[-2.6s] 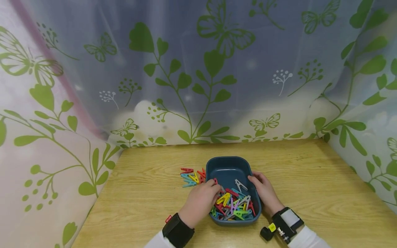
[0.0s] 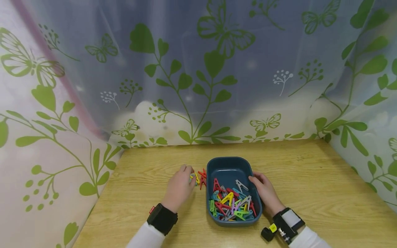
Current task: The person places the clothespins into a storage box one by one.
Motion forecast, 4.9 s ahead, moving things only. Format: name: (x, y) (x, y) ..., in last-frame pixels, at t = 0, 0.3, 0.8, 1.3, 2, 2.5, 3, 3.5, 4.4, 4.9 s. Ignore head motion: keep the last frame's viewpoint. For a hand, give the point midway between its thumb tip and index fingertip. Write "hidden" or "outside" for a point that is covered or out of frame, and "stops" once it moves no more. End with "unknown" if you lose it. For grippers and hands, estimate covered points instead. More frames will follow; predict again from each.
light blue clothespin: (191, 185) (191, 185) (191, 185) (190, 185) (195, 176) (213, 183) (222, 192) (223, 193) (222, 194) (219, 194)
left hand: (195, 173) (187, 174) (184, 184) (185, 185) (190, 178) (206, 186) (215, 193) (216, 196) (218, 196) (211, 189)

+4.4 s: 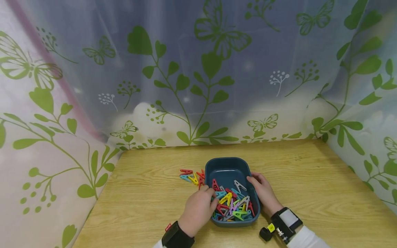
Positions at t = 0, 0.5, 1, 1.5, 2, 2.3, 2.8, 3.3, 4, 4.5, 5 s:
teal clothespin: (185, 178) (185, 178) (185, 178) (185, 178) (187, 179) (188, 178) hidden hidden hidden (221, 192) hidden
left hand: (216, 196) (209, 190) (194, 180) (187, 177) (188, 178) (188, 179) (186, 182) (190, 176) (213, 185) (221, 199) (225, 206)

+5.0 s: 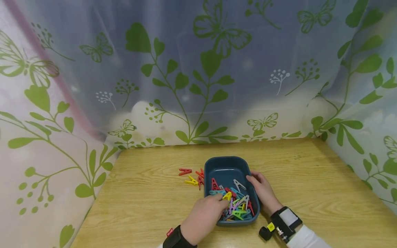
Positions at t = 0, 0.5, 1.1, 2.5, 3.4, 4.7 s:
left hand: (224, 206) (223, 205) (223, 205) (218, 193) (182, 173) (181, 171)

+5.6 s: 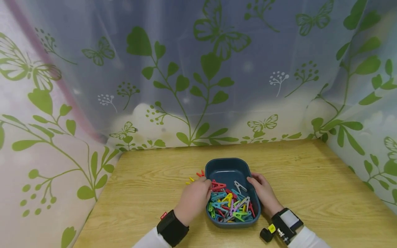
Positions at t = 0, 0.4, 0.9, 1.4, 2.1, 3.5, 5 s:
yellow clothespin: (190, 180) (190, 180) (190, 180) (190, 180) (190, 180) (193, 183) (226, 191)
left hand: (210, 188) (213, 190) (215, 188) (214, 188) (195, 171) (186, 181) (218, 193)

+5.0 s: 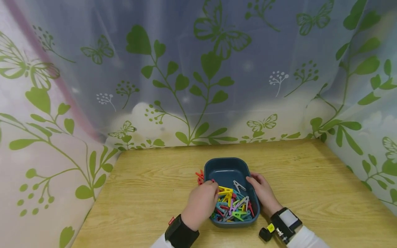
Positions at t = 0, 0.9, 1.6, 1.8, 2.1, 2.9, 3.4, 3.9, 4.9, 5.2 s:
red clothespin: (200, 181) (200, 181) (200, 181) (200, 181) (200, 181) (201, 181) (200, 180) (203, 172) (224, 190) (224, 190)
left hand: (217, 192) (216, 198) (211, 188) (204, 180) (195, 176) (197, 184) (194, 182) (198, 176) (219, 193) (219, 195)

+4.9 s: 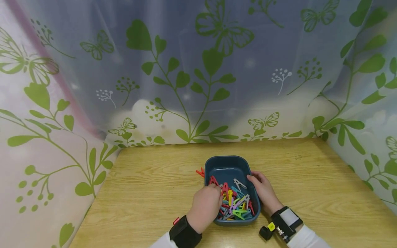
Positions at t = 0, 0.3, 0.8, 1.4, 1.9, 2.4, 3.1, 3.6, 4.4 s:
left hand: (220, 191) (220, 193) (219, 192) (204, 174) (194, 169) (198, 169) (198, 171) (195, 174) (200, 164)

